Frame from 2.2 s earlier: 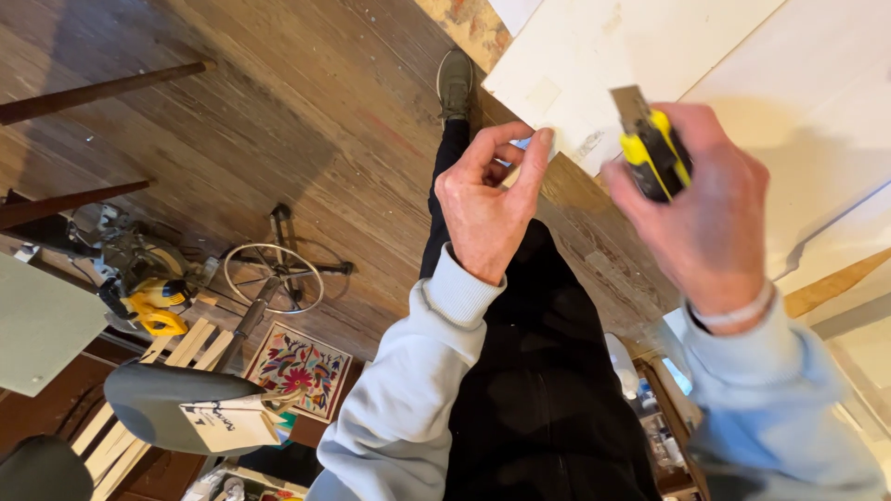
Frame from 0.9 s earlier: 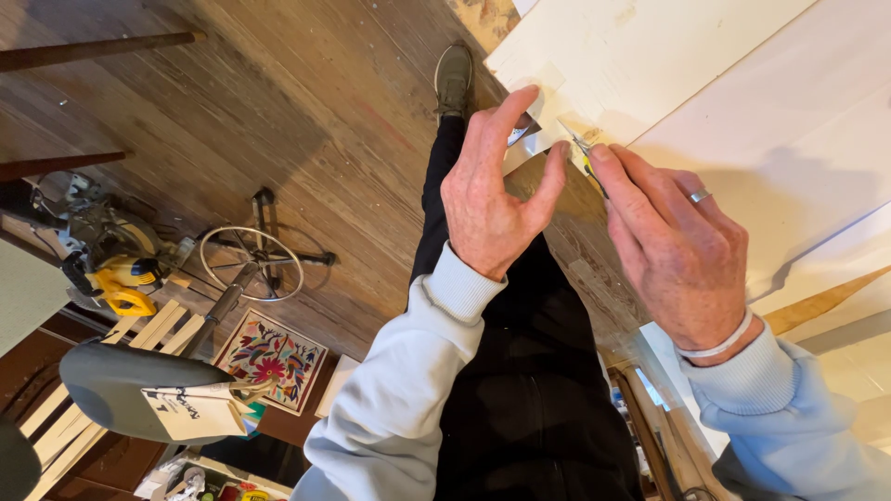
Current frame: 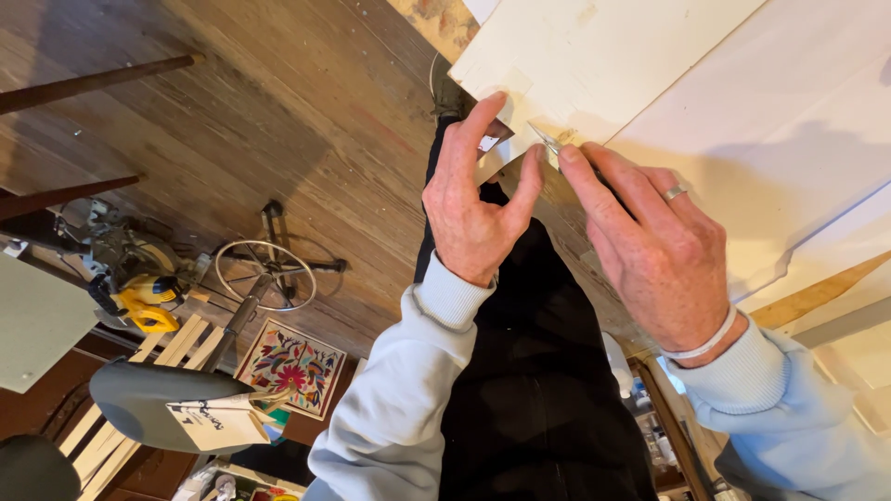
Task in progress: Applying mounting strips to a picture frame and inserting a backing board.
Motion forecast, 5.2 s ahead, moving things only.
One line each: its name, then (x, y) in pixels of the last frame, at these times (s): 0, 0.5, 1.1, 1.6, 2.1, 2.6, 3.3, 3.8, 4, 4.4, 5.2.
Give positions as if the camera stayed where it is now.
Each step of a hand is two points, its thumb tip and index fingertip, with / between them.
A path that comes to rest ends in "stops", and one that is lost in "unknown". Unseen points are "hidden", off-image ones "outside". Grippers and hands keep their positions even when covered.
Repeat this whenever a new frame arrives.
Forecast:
yellow and black utility knife: (564, 156) (564, 154) (562, 153) (564, 156) (572, 168) (579, 179) (560, 167) (559, 161) (559, 161) (561, 165) (614, 132)
right hand: (597, 211)/(567, 150) (597, 211)/(568, 148) (597, 214)/(564, 148) (597, 214)/(568, 152) (607, 219)/(574, 162) (602, 217)/(585, 164) (593, 204)/(565, 152) (595, 211)/(561, 153) (596, 214)/(562, 155) (599, 219)/(565, 160) (567, 151)/(617, 88)

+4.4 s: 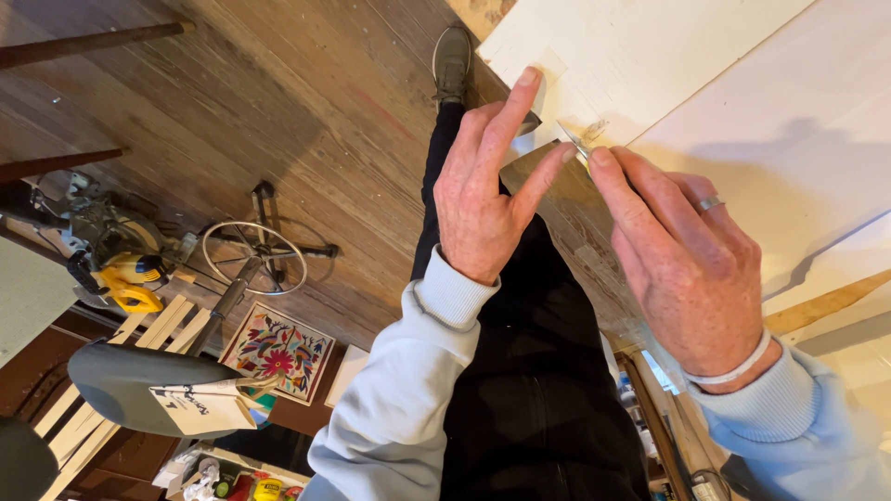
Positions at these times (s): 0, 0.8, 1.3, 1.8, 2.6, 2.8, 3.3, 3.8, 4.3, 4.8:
yellow and black utility knife: (589, 159) (647, 126) (636, 91) (726, 168) (661, 214) (607, 205) (564, 183) (569, 177) (569, 167) (568, 166)
roll of mounting tape: (525, 138) (520, 132) (537, 181) (633, 159) hidden hidden hidden hidden hidden hidden
left hand: (568, 146)/(525, 81) (547, 146)/(517, 83) (545, 194)/(518, 110) (641, 228)/(670, 140) unknown
right hand: (624, 217)/(596, 154) (594, 144)/(655, 79) (589, 124)/(646, 76) (682, 138)/(709, 108) (640, 215)/(701, 169) (596, 197)/(635, 148) (552, 172)/(597, 132) (561, 162)/(607, 120) (561, 165)/(597, 117) (556, 165)/(595, 116)

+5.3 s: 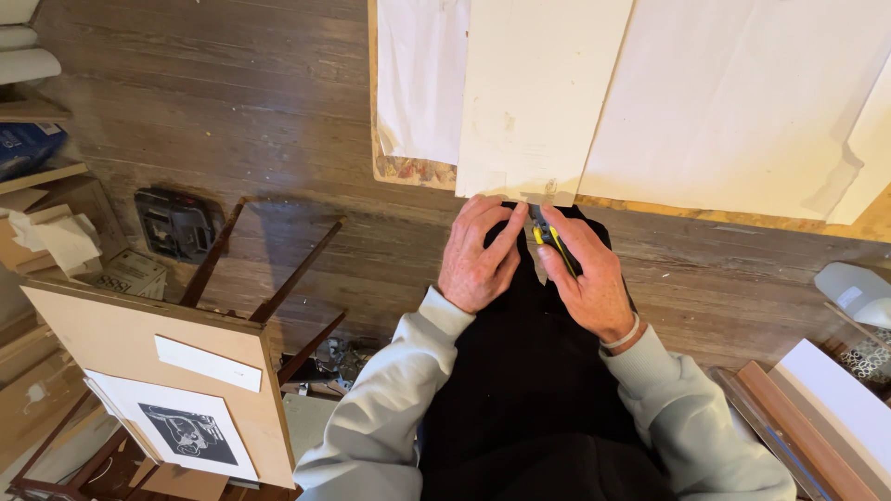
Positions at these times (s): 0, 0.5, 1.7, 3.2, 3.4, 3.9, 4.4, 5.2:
yellow and black utility knife: (553, 246) (613, 262) outside outside stops
small piece of mounting tape: (533, 205) (580, 212) outside outside outside outside outside outside
left hand: (511, 244)/(523, 206) (530, 254)/(552, 233) outside outside outside outside outside outside
right hand: (544, 252)/(547, 208) (607, 270)/(617, 215) outside outside stops

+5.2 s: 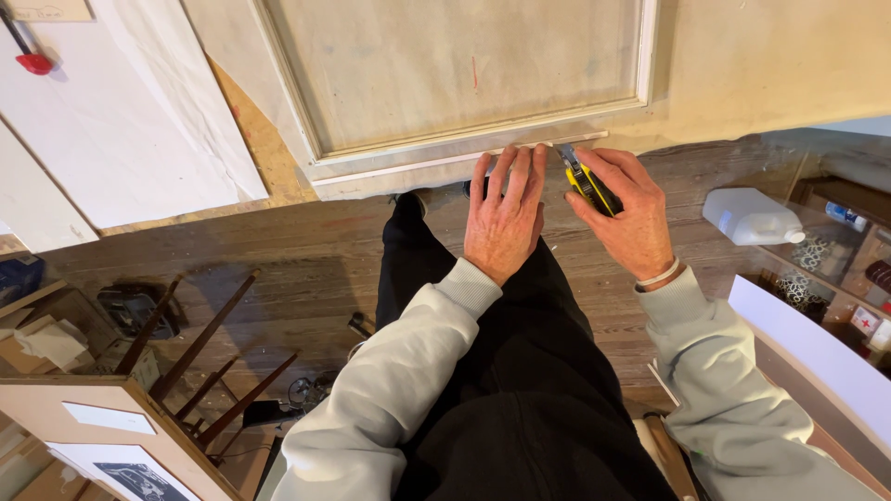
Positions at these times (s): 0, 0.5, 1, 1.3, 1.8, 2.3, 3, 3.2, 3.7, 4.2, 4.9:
yellow and black utility knife: (592, 189) (589, 189) (590, 194) (611, 195) (535, 242) (163, 316) (106, 289) (106, 286) (115, 282) (111, 284) (295, 288)
small piece of mounting tape: hidden hidden hidden hidden hidden hidden hidden hidden hidden (85, 253) (257, 250)
left hand: (532, 202)/(539, 145) (530, 194)/(538, 144) (531, 194)/(542, 145) (533, 192)/(546, 143) (473, 261)/(478, 236) (174, 316)/(124, 301) (135, 285)/(83, 256) (137, 283)/(86, 254) (136, 285)/(82, 254) (136, 282)/(82, 256) (230, 292)/(207, 269)
right hand: (571, 196)/(580, 150) (572, 197)/(581, 151) (572, 200)/(581, 153) (591, 202)/(607, 154) (517, 247)/(530, 203) (168, 322)/(136, 289) (109, 288)/(79, 255) (110, 287)/(81, 254) (120, 286)/(92, 253) (117, 290)/(88, 259) (293, 305)/(285, 258)

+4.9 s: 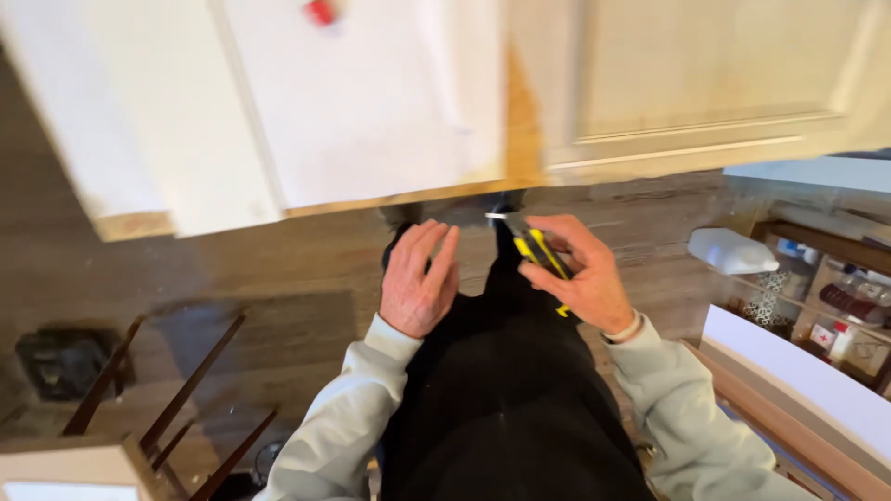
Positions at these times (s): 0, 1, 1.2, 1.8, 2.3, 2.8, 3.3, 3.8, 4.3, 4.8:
yellow and black utility knife: (537, 253) (739, 208) (732, 209) (730, 207) (730, 207) (730, 204) (733, 205) (731, 208) (772, 224) (705, 223)
small piece of mounting tape: (496, 216) (686, 164) (679, 166) (673, 164) (665, 166) (665, 165) (663, 166) (661, 168) hidden hidden
left hand: (449, 261)/(456, 230) (662, 227)/(669, 175) (660, 225)/(669, 173) (655, 223)/(672, 174) (654, 224)/(667, 171) (656, 228)/(669, 169) (656, 223)/(669, 167) (653, 214)/(667, 167) (650, 216)/(679, 167) (661, 232)/(669, 188)
right hand: (527, 272)/(533, 222) (715, 212)/(727, 170) (710, 212)/(720, 170) (705, 210)/(713, 169) (704, 210)/(712, 168) (704, 210)/(713, 168) (706, 212)/(714, 169) (706, 213)/(714, 171) (759, 212)/(754, 175) (716, 242)/(680, 150)

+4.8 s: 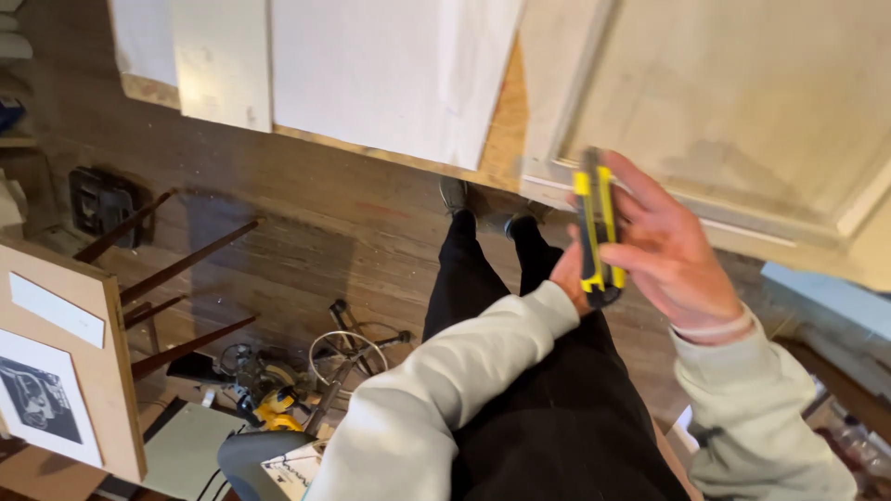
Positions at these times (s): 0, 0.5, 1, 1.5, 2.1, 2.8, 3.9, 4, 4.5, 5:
yellow and black utility knife: (597, 231) (455, 82) (418, 92) stops
left hand: (610, 258)/(629, 216) (586, 246)/(602, 202) (597, 251)/(616, 204) (598, 252)/(620, 193) (592, 250)/(616, 192) (586, 242)/(616, 195) (584, 243)/(616, 201) (584, 252)/(612, 209) (587, 259)/(610, 220) (621, 235)/(646, 202)
right hand: (602, 252)/(602, 157) (467, 117)/(438, 59) (749, 224)/(742, 222) (755, 207)/(745, 214) (750, 205)/(743, 210) (659, 189)/(664, 195) (654, 195)/(657, 199) (606, 184)/(610, 184) (568, 168)/(573, 169) (755, 263)/(752, 258)

